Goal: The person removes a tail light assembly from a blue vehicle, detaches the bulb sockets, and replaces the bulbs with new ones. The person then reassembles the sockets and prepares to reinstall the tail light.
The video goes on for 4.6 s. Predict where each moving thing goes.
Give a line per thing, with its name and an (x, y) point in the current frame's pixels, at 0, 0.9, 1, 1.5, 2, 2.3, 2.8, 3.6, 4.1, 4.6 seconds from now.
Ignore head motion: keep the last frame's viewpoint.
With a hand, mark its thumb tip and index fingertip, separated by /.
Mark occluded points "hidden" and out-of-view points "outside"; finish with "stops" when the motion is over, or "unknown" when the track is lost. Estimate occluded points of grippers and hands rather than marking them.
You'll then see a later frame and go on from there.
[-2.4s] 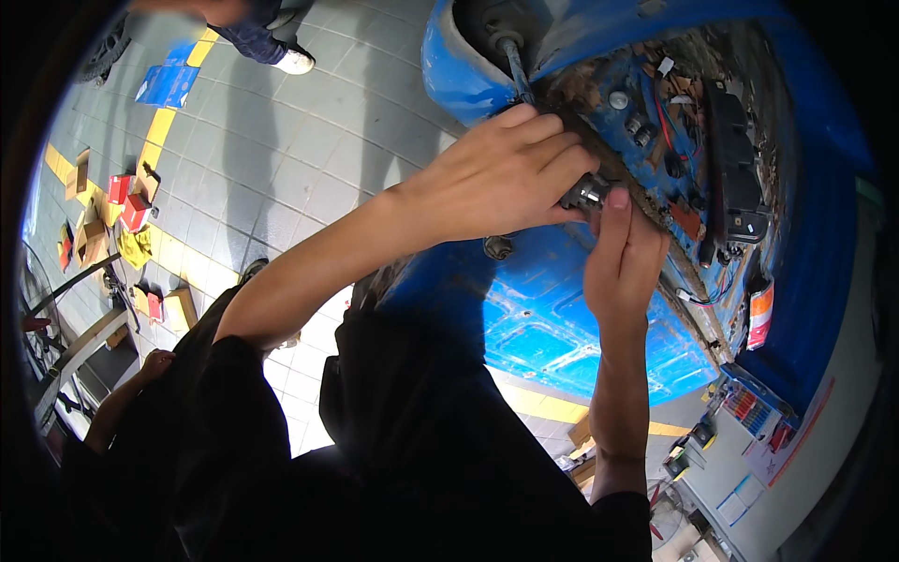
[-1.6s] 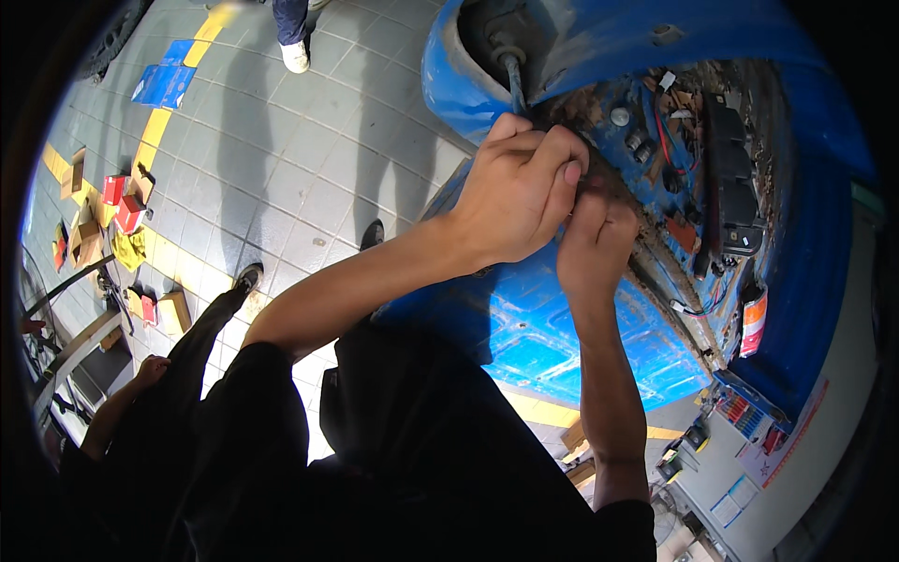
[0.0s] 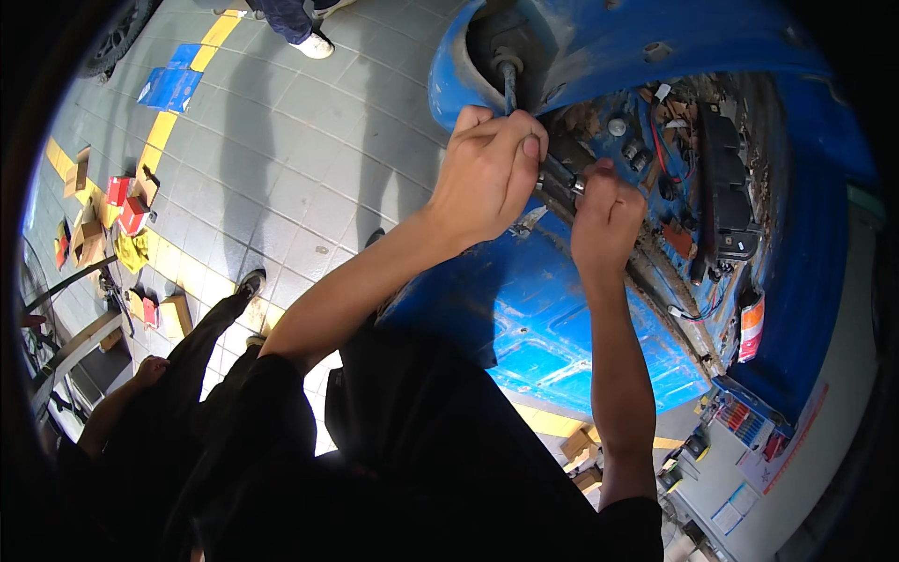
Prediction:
wiring harness with round bulb sockets: (523, 157) (463, 172) (467, 187) (482, 209) (479, 205) (476, 199) (462, 202) (470, 234) (473, 211) (467, 203)
bunch of old metal-based bulbs: (577, 184) (483, 272) (487, 269) (500, 258) (514, 246) (523, 237) (507, 309) hidden hidden (543, 285)
left hand: (535, 145)/(542, 157) (440, 93)/(481, 124) (433, 145)/(451, 141) (509, 232)/(497, 233) (504, 225)/(488, 239) (485, 219)/(476, 236) (439, 172)/(456, 228) (492, 311)/(477, 284) (503, 284)/(487, 272) (470, 241)/(467, 243)
right hand: (592, 161)/(581, 204) (479, 214)/(458, 225) (503, 226)/(490, 238) (539, 240)/(517, 263) (529, 223)/(510, 248) (541, 220)/(519, 262) (525, 261)/(499, 279) (522, 300)/(520, 338) (526, 254)/(503, 298) (566, 254)/(543, 297)

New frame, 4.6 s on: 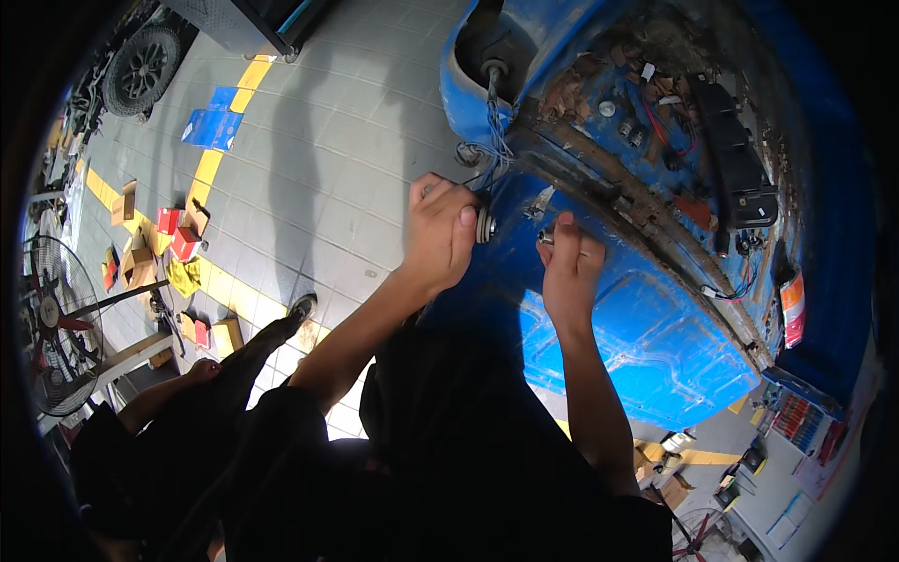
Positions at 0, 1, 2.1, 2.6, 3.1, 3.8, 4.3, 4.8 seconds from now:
wiring harness with round bulb sockets: (479, 185) (470, 166) stops
bunch of old metal-based bulbs: (545, 237) (625, 353) hidden hidden (761, 252) stops
clear glass bulb with metal base: hidden hidden (769, 319) (769, 319) (769, 319) (769, 319) (769, 319) (781, 344)
left hand: (477, 206)/(478, 213) (551, 351)/(562, 312) (578, 396)/(579, 387) (590, 378)/(594, 369) (648, 395)/(650, 392) (674, 406)/(679, 402) (676, 400)/(681, 394) (697, 405)/(700, 396)
right hand: (564, 209)/(553, 257) (647, 325)/(631, 304) (755, 253)/(757, 254) (758, 260)/(761, 255) (768, 339)/(777, 333) (765, 333)/(775, 324) (769, 331)/(780, 320) (775, 351)/(786, 337)

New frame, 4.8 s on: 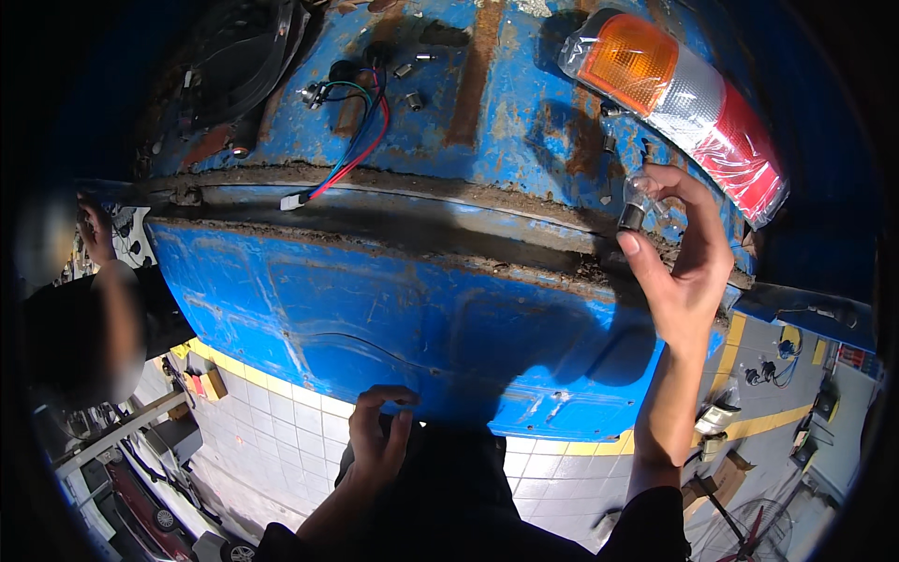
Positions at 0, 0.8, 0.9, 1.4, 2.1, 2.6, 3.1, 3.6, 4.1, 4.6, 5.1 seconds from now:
wiring harness with round bulb sockets: (130, 227) (130, 227) (130, 227) (130, 227) (130, 227) (146, 213) (118, 237) (110, 232) (107, 233) (110, 228) (114, 226)
clear glass bulb with metal base: (638, 202) (142, 440) (133, 428) (172, 360) (202, 312) (196, 299) (113, 255) (98, 242) (100, 240) (100, 236) (116, 226)
left hand: (406, 411)/(401, 392) (140, 452)/(132, 437) (125, 444)/(129, 435) (127, 355)/(140, 369) (105, 267)/(109, 267) (148, 212)/(143, 210) (107, 215)/(119, 223) (102, 213)/(111, 220) (98, 221)/(109, 220) (102, 213)/(110, 215) (106, 212)/(115, 210)
right hand: (617, 232)/(654, 172) (145, 444)/(145, 409) (143, 439)/(141, 400) (170, 367)/(172, 348) (200, 316)/(208, 313) (194, 301)/(199, 297) (112, 262)/(113, 247) (102, 248)/(93, 238) (106, 243)/(95, 235) (104, 237)/(97, 228) (121, 233)/(113, 209)

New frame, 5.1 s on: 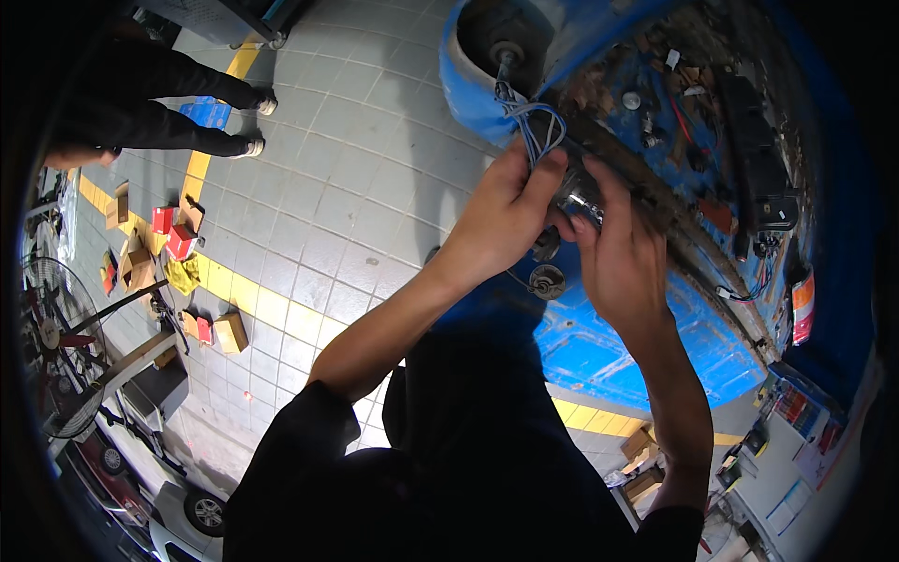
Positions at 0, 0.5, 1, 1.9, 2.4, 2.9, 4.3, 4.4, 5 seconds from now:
wiring harness with round bulb sockets: (553, 190) (541, 180) (531, 164) (540, 181) (541, 169) (531, 155) (529, 152) (526, 152) (524, 139)
clear glass bulb with metal base: (584, 205) (570, 200) (553, 198) (543, 201) (545, 207) (547, 190) (544, 186) (543, 181) (534, 160)
left hand: (565, 148)/(577, 161) (546, 144)/(555, 158) (525, 141)/(540, 159) (515, 136)/(533, 175) (510, 111)/(549, 178) (506, 117)/(536, 165) (508, 100)/(542, 157) (502, 96)/(538, 154) (499, 107)/(523, 146)
right hand: (567, 217)/(591, 164) (550, 214)/(572, 166) (542, 209)/(565, 192) (535, 222)/(556, 195) (533, 219)/(565, 201) (531, 188)/(555, 183) (530, 181)/(552, 172) (532, 178)/(558, 168) (547, 144)/(544, 168)

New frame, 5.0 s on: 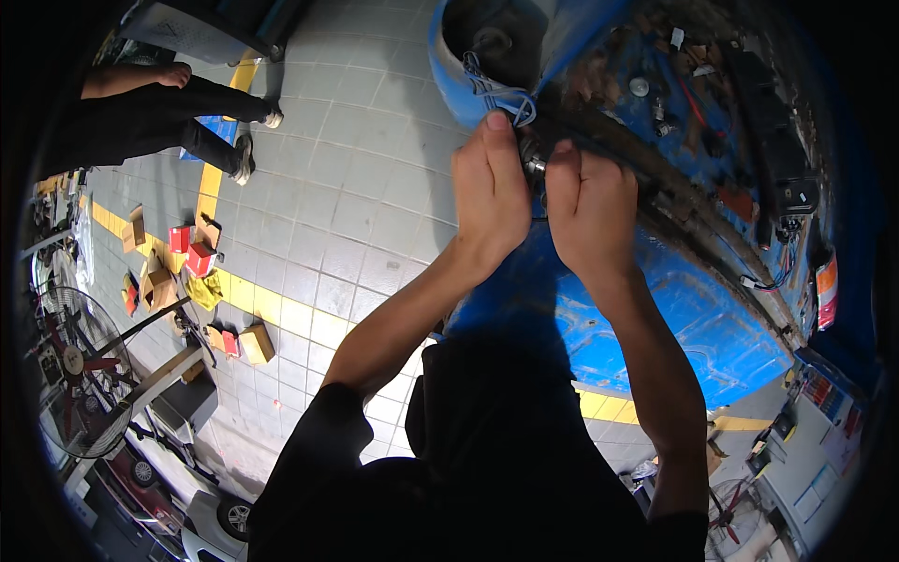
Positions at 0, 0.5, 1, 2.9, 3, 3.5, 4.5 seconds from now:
wiring harness with round bulb sockets: (523, 152) (541, 180) (529, 195) (529, 209) (514, 202) (410, 197) (310, 178)
clear glass bulb with metal base: (541, 166) (583, 176) (557, 163) (541, 213) (520, 218) (409, 208) hidden
left hand: (496, 112)/(528, 151) (563, 105)/(567, 175) (539, 102)/(570, 184) (548, 253)/(538, 211) (521, 246)/(518, 213) (427, 211)/(426, 195) (335, 190)/(328, 173)
right hand: (552, 147)/(553, 173) (596, 104)/(600, 213) (552, 131)/(561, 120) (543, 263)/(560, 250) (546, 266)/(560, 256) (790, 315)/(802, 317) (830, 402)/(842, 406)

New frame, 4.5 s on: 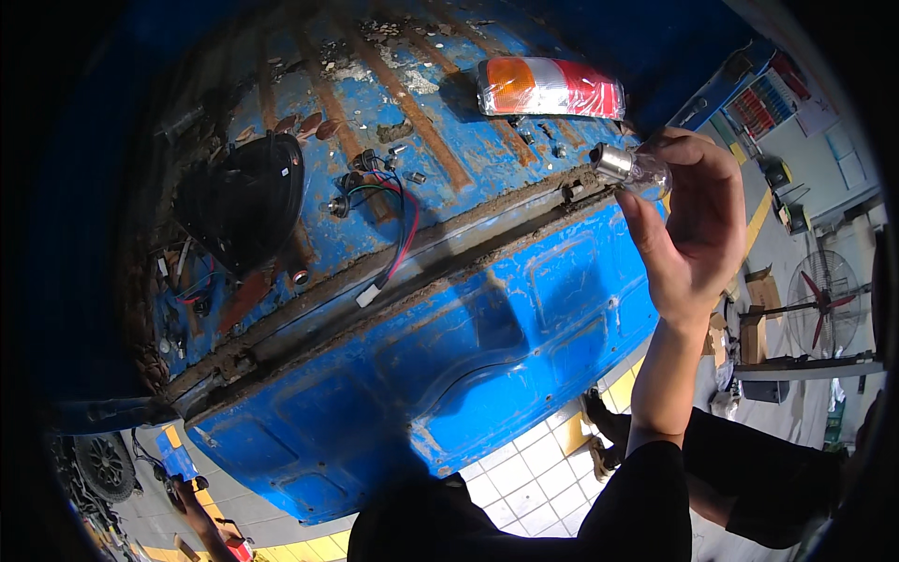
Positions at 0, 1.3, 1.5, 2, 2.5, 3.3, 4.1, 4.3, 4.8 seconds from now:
clear glass bulb with metal base: hidden hidden hidden (177, 469) (162, 468) (152, 472) stops
clear glass bulb with metal base: (632, 170) outside (361, 544) (177, 551) (170, 492) (157, 488) (166, 486) (170, 485) (174, 477)
left hand: (178, 481)/(178, 472) (183, 477)/(184, 470) (181, 476)/(182, 470) (175, 476)/(182, 463) (165, 485)/(175, 472) (153, 485)/(169, 481) (155, 483)/(169, 483) stops
right hand: (623, 198)/(666, 142) outside/(564, 370) outside/(294, 427) outside/(163, 530) (176, 498)/(164, 484) (163, 489)/(148, 480) (179, 492)/(155, 480) (182, 492)/(160, 479) (175, 473)/(168, 474)

